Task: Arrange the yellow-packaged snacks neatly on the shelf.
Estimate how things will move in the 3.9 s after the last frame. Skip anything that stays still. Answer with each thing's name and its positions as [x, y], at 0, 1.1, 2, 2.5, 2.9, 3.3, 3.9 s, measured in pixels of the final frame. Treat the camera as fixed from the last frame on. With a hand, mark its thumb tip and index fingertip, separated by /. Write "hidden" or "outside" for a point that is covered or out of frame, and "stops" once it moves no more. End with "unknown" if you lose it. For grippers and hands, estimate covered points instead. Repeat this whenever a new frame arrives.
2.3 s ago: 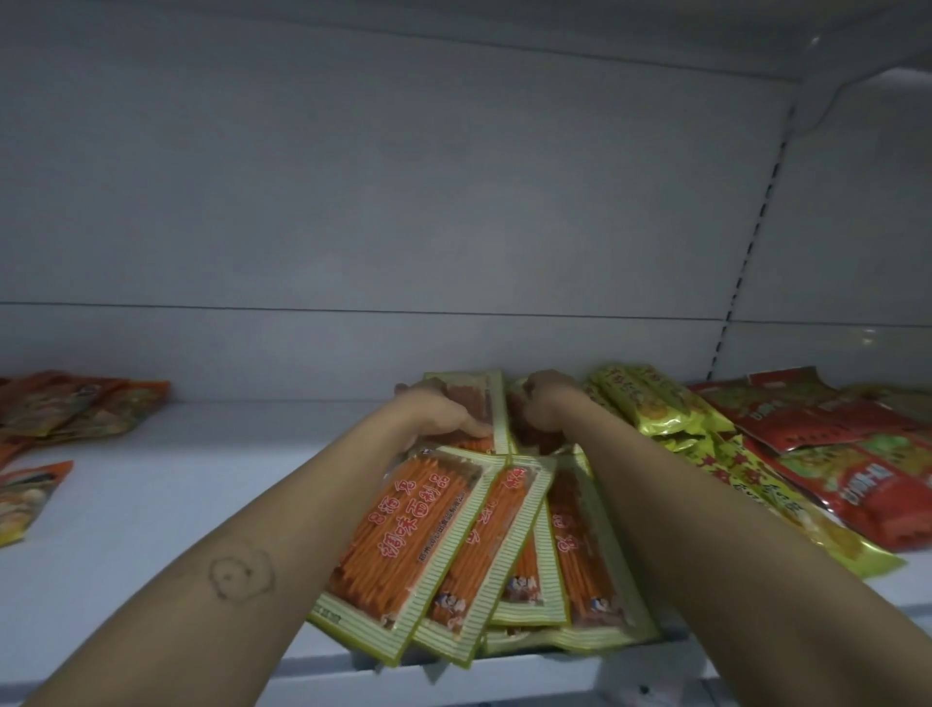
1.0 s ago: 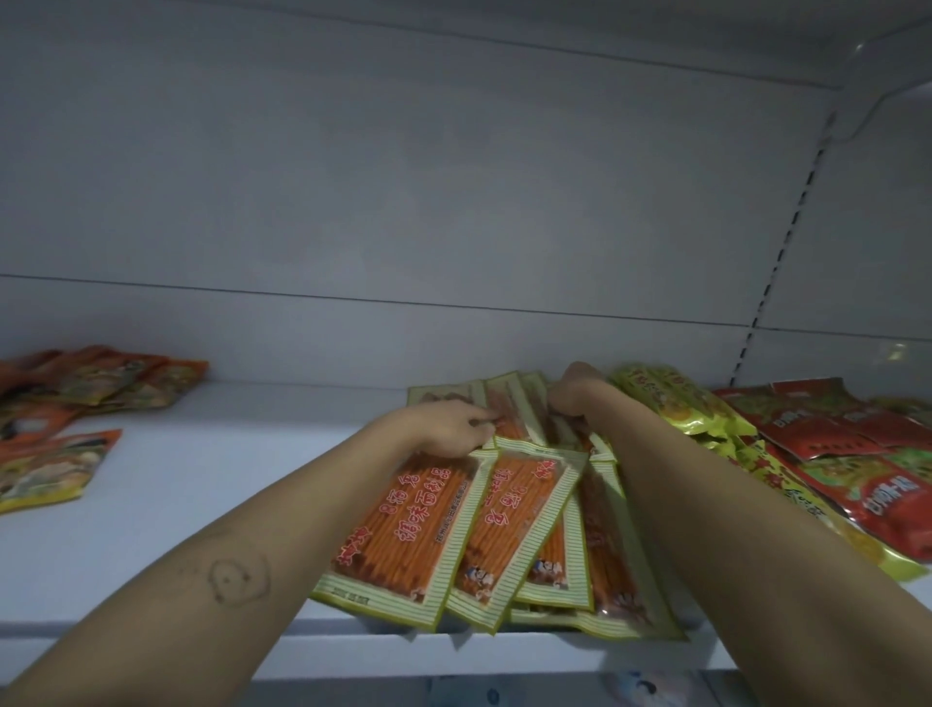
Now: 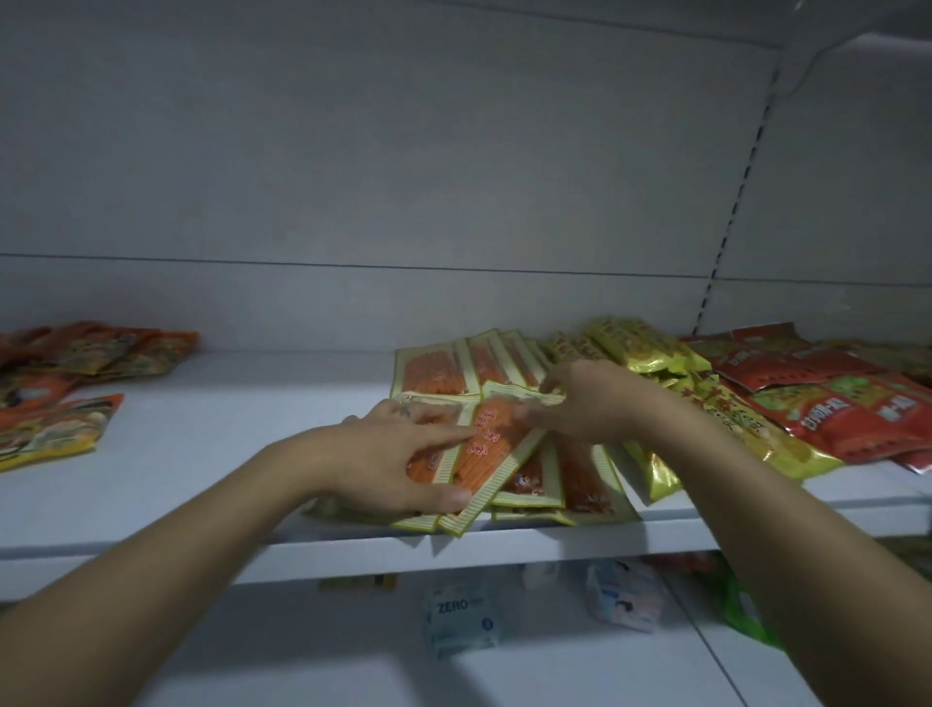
stack of yellow-edged spicy strip packets: [481, 459] [485, 451] [476, 446] [497, 441] [489, 448] [479, 455] [479, 455]
left hand: [469, 498]/[483, 427] [537, 495]/[505, 427] [568, 485]/[568, 442] [562, 472]/[528, 402] [496, 540]/[499, 429] [343, 409]/[345, 345] [64, 412]/[94, 389]
right hand: [510, 407]/[544, 389] [574, 375]/[572, 377] [567, 486]/[578, 483] [545, 431]/[535, 406] [507, 427]/[510, 399] [367, 354]/[389, 300] [94, 384]/[137, 369]

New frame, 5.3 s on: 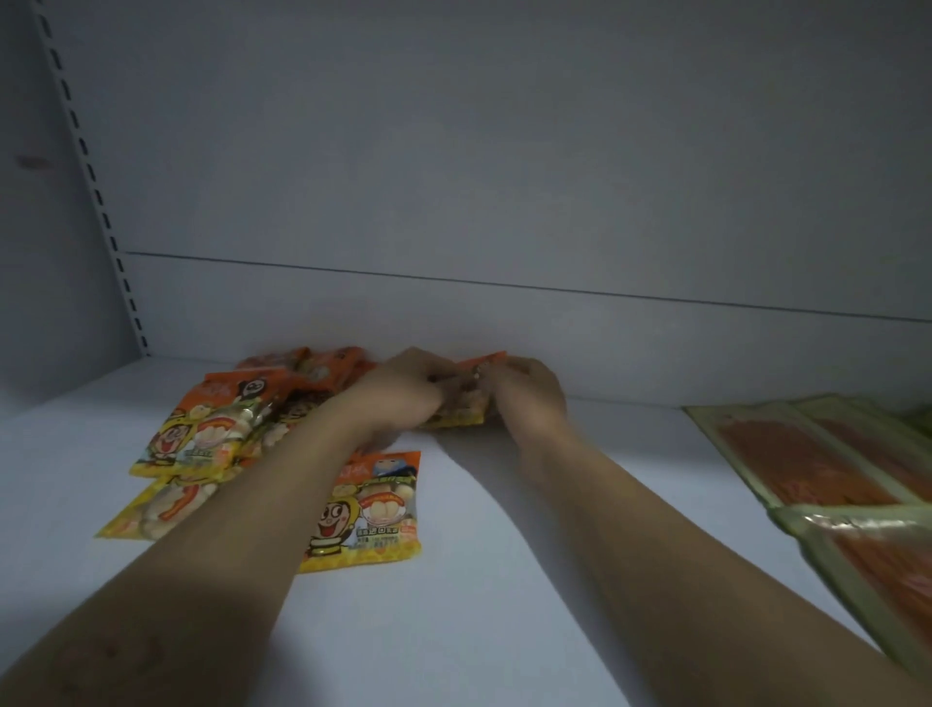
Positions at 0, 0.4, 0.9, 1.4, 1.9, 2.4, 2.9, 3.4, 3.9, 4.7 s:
small orange and yellow snack bag: [469, 386] [484, 390] [492, 342] [539, 364] [643, 412] [672, 424] stops
small orange and yellow snack bag: [463, 408] [483, 408] [499, 358] [500, 368] [511, 391] [509, 371] [550, 407] [577, 408] [592, 409] [592, 409]
small orange and yellow snack bag: [364, 510] [364, 510] [364, 510] [364, 510] [364, 510] [364, 510] [364, 510] [364, 510] [364, 510] [427, 457]
left hand: [464, 381]/[476, 396] [475, 395]/[441, 328] [512, 345]/[531, 322] [494, 325]/[533, 364] [530, 388]/[526, 386] [510, 373]/[525, 372] [493, 384]/[489, 367] [499, 403]/[498, 398] [468, 388]/[471, 368] [364, 454]/[359, 402]
right hand: [479, 371]/[480, 369] [481, 394]/[521, 377] [511, 340]/[521, 340] [563, 354]/[572, 364] [601, 424]/[607, 413] [518, 355]/[540, 344] [544, 402]/[546, 377] [586, 426]/[587, 416] [467, 394]/[477, 352] [405, 476]/[433, 449]

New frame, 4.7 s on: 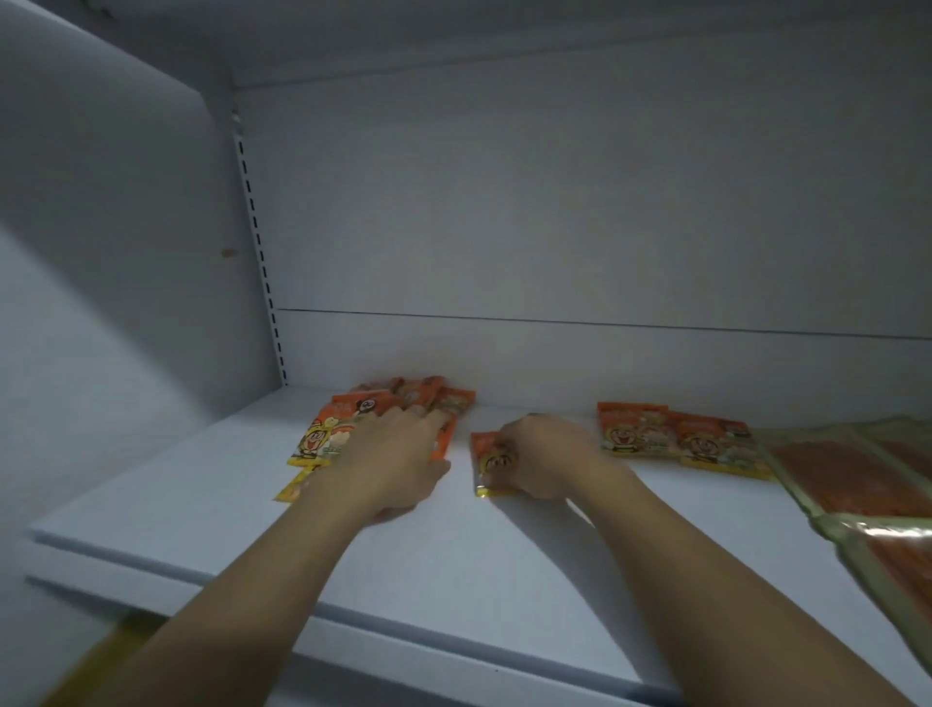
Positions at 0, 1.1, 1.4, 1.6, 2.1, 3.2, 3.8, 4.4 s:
small orange and yellow snack bag: [498, 464] [566, 427] stops
small orange and yellow snack bag: [434, 437] [501, 441] [500, 431] [510, 409] [695, 425] [776, 499] [779, 509] [779, 509]
small orange and yellow snack bag: [301, 484] [301, 484] [301, 484] [301, 484] [301, 484] [301, 484] [362, 488] [549, 511]
left hand: [449, 455]/[445, 416] [476, 466]/[499, 424] [506, 431]/[492, 395] [508, 384]/[505, 360] [679, 438]/[681, 395] [676, 502]/[667, 476] [370, 506]/[351, 469] [552, 528]/[560, 512]
right hand: [480, 475]/[503, 457] [541, 419]/[536, 417] [524, 406]/[541, 395] [524, 397]/[532, 381] [728, 414]/[702, 397] [700, 516]/[702, 469] [372, 518]/[390, 463] [621, 484]/[617, 457]

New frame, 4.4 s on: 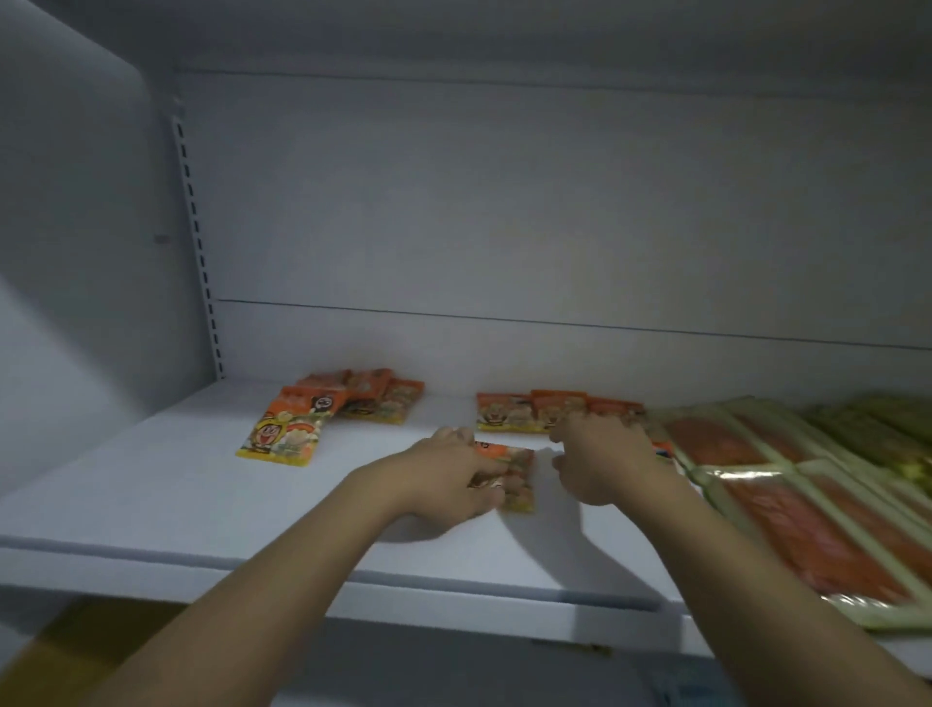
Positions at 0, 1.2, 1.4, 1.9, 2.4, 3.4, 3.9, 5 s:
small orange and yellow snack bag: [502, 477] [600, 464] [593, 458] stops
small orange and yellow snack bag: [291, 427] [291, 427] [291, 427] [310, 414] [341, 419] [536, 438] stops
left hand: [505, 490]/[510, 479] [521, 436]/[522, 406] [422, 430]/[416, 400] [334, 442]/[309, 398] [366, 452]/[342, 408] [508, 443]/[532, 424] [543, 450]/[550, 431] [379, 402]/[329, 354]
right hand: [558, 453]/[554, 432] [535, 447]/[543, 405] [457, 447]/[462, 400] [350, 456]/[351, 452] [360, 421]/[362, 400] [570, 442]/[571, 434] [579, 461]/[566, 437] [426, 422]/[427, 404]

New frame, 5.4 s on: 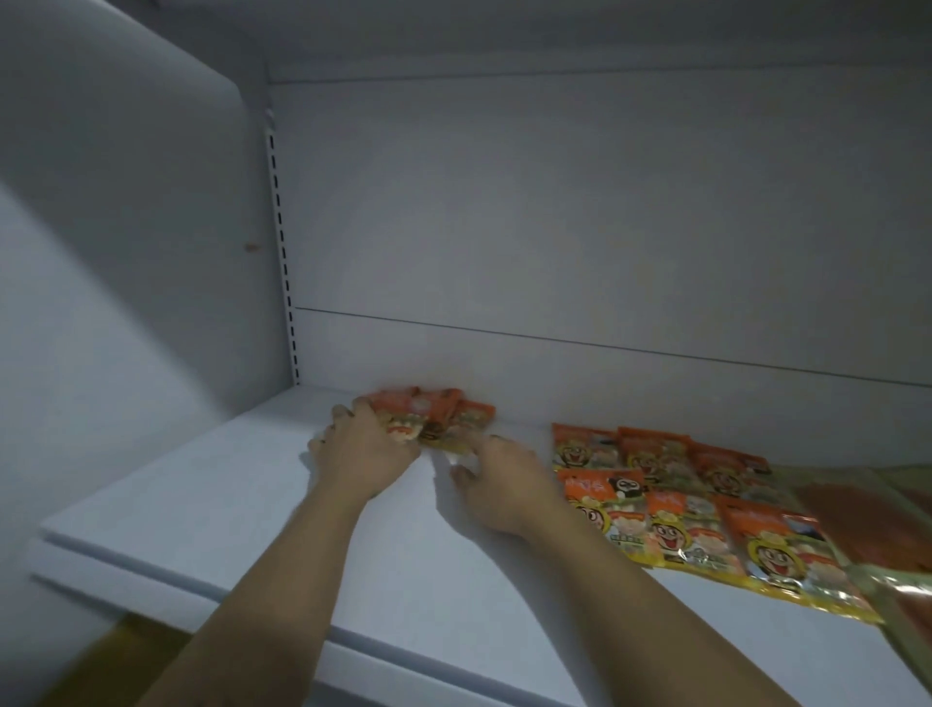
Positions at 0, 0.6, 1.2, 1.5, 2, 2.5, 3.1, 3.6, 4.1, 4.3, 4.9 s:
small orange and yellow snack bag: [587, 448] [587, 448] [587, 448] [587, 448] [598, 450] [577, 425] [702, 469] [720, 562] [691, 544] [692, 546] [700, 527]
small orange and yellow snack bag: [607, 510] [607, 510] [607, 510] [607, 510] [607, 510] [602, 513] [841, 522] [864, 604] [809, 552] [813, 552] [818, 554]
small orange and yellow snack bag: [396, 420] [646, 392] [737, 467] [732, 470] [724, 467] [738, 466] stops
left hand: [417, 441]/[368, 408] [628, 425]/[614, 385] [675, 474]/[673, 464] [678, 482]/[674, 462] [601, 442]/[572, 407] [560, 428]/[539, 396] [666, 437]/[684, 398] [664, 534]/[697, 523] [681, 519]/[660, 487] [712, 536]/[705, 487] [725, 515]/[704, 478]
right hand: [454, 462]/[454, 436] [666, 381]/[672, 385] [759, 454]/[741, 429] [731, 481]/[733, 469] [697, 473]/[703, 458] [589, 505]/[610, 464] [827, 494]/[826, 467] [846, 564]/[831, 533] [822, 522]/[804, 499] [767, 519]/[761, 490] [793, 551]/[756, 511]

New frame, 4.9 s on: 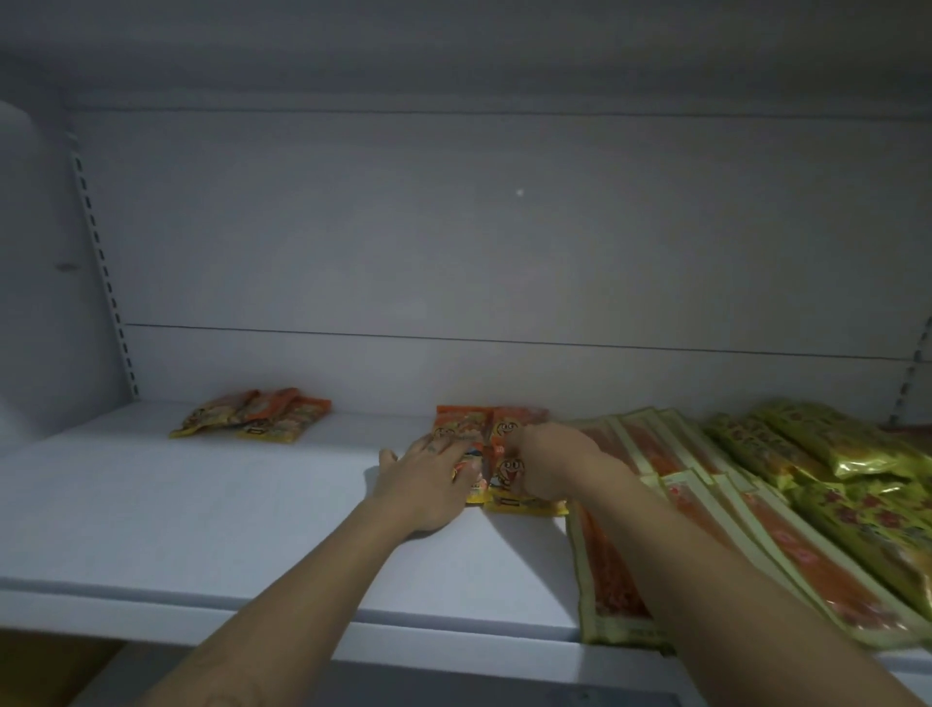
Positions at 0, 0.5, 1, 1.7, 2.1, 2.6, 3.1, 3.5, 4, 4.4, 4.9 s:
small orange and yellow snack bag: [521, 472] [527, 478] [487, 462] stops
small orange and yellow snack bag: [268, 407] [268, 407] [268, 407] [284, 415] [309, 403] [327, 386] [388, 366] [464, 417] stops
small orange and yellow snack bag: [216, 414] [216, 414] [241, 404] [259, 418] [272, 417] [276, 400] [330, 375] [386, 402] [402, 409] [323, 378] [278, 402]
left hand: [475, 457]/[474, 434] [467, 445]/[464, 419] [259, 407]/[249, 370] [259, 408]/[264, 412] [280, 413]/[281, 378] [279, 399]/[282, 376] [347, 368]/[342, 355] [382, 396]/[390, 395] [402, 403]/[397, 391] [317, 371]/[306, 356] [261, 378]/[247, 388]
right hand: [521, 477]/[507, 453] [507, 479]/[510, 452] [283, 431]/[302, 407] [278, 428]/[290, 420] [303, 408]/[312, 407] [346, 364]/[335, 362] [383, 380]/[387, 374] [465, 404]/[484, 368] [472, 407]/[479, 406] [358, 387]/[371, 388] [298, 424]/[318, 410]

